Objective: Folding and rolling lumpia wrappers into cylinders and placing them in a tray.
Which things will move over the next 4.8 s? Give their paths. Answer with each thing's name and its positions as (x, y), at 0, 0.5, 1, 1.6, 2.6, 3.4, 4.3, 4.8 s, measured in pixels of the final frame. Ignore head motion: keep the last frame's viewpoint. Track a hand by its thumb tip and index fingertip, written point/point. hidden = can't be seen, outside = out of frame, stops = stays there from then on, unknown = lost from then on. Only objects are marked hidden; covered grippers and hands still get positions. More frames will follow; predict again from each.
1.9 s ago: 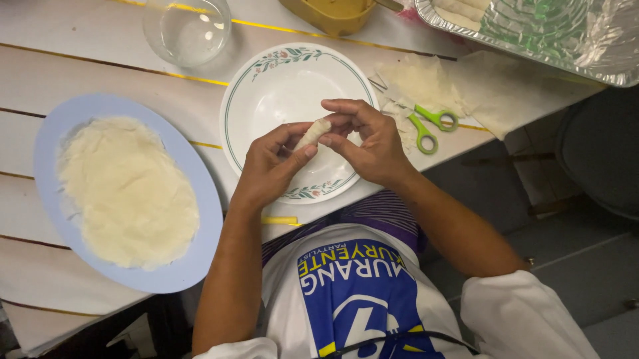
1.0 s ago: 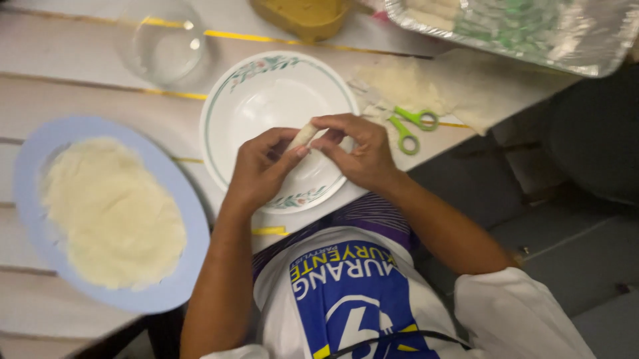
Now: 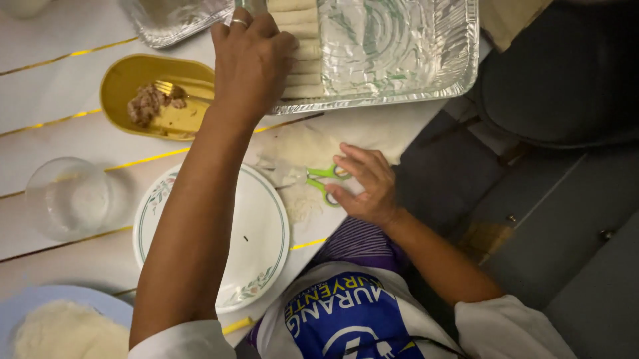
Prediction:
rolled white lumpia: (299, 50) (312, 40) (311, 29) (308, 27) hidden hidden hidden hidden
rolled white lumpia: hidden hidden hidden (308, 50) (316, 51) (254, 178) (192, 264) (188, 268)
left hand: (288, 60)/(288, 51) (299, 48)/(294, 47) (292, 57)/(293, 22) (267, 10)/outside (308, 60)/(302, 53) (264, 184)/(251, 169) (213, 259)/(199, 243) (207, 264)/(193, 249)
right hand: (326, 187)/(337, 159) (328, 182)/(340, 154) (328, 181)/(339, 156) (326, 180)/(337, 156) (329, 179)/(338, 159) (314, 196)/(318, 176) (202, 260)/(198, 258) (197, 270)/(192, 258)

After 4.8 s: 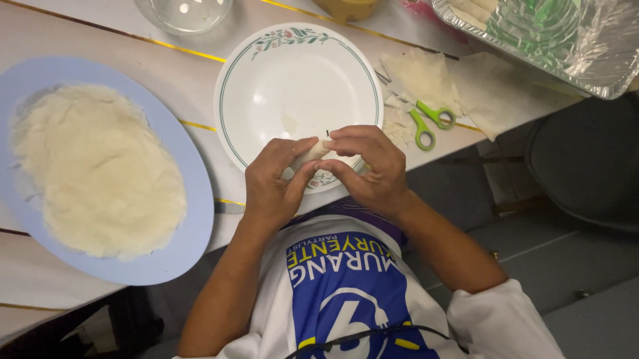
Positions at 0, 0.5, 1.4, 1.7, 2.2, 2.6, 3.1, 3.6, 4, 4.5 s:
rolled white lumpia: (313, 153) (318, 159) (319, 163) (319, 165) (324, 168) (320, 172) (321, 166) (316, 169) (321, 168) (322, 174)
left hand: (320, 160)/(313, 139) (325, 166)/(321, 146) (326, 169)/(323, 149) (328, 172)/(327, 152) (327, 173)/(328, 154) (324, 180)/(318, 150) (323, 174)/(320, 155) (328, 182)/(318, 150) (325, 176)/(318, 156) (336, 186)/(326, 158)
right hand: (322, 158)/(326, 143) (327, 159)/(327, 151) (330, 169)/(336, 155) (330, 166)/(333, 158) (332, 177)/(339, 154) (333, 179)/(329, 160) (333, 178)/(332, 146) (331, 171)/(329, 158) (339, 163)/(335, 154) (343, 163)/(334, 159)

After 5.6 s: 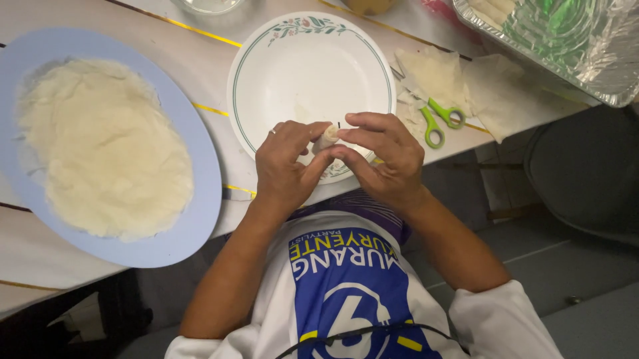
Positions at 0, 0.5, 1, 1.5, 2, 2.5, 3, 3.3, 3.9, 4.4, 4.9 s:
rolled white lumpia: (326, 138) (329, 140) (328, 139) (327, 142) (318, 139) (335, 141) (373, 116) (411, 91) outside outside outside
left hand: (340, 146)/(330, 126) (336, 145)/(331, 129) (332, 144)/(328, 130) (333, 146)/(328, 133) (335, 139)/(324, 125) (341, 145)/(329, 131) (373, 124)/(377, 101) (410, 98)/(416, 79) outside outside outside
right hand: (333, 149)/(339, 131) (335, 143)/(336, 136) (335, 145)/(341, 133) (335, 142)/(336, 140) (329, 169)/(344, 113) (344, 150)/(346, 129) (376, 120)/(384, 90) (411, 101)/(423, 64) (466, 91)/(499, 60) (456, 90)/(488, 62) (455, 90)/(483, 66)

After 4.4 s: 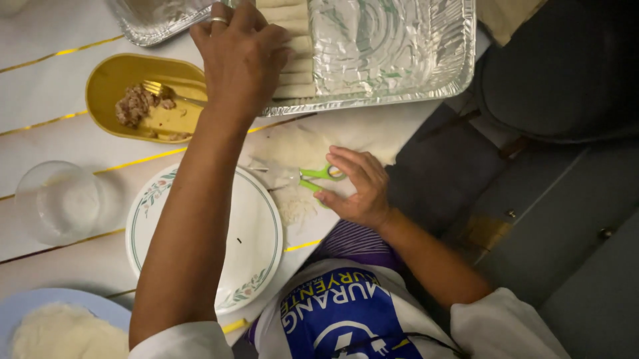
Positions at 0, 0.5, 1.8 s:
rolled white lumpia: (290, 47) (300, 42) (327, 39)
left hand: (287, 53)/(285, 40) (289, 49)/(289, 30) (303, 35)/(302, 41)
right hand: (314, 192)/(329, 157) (316, 189)/(332, 157) (330, 183)/(347, 156)

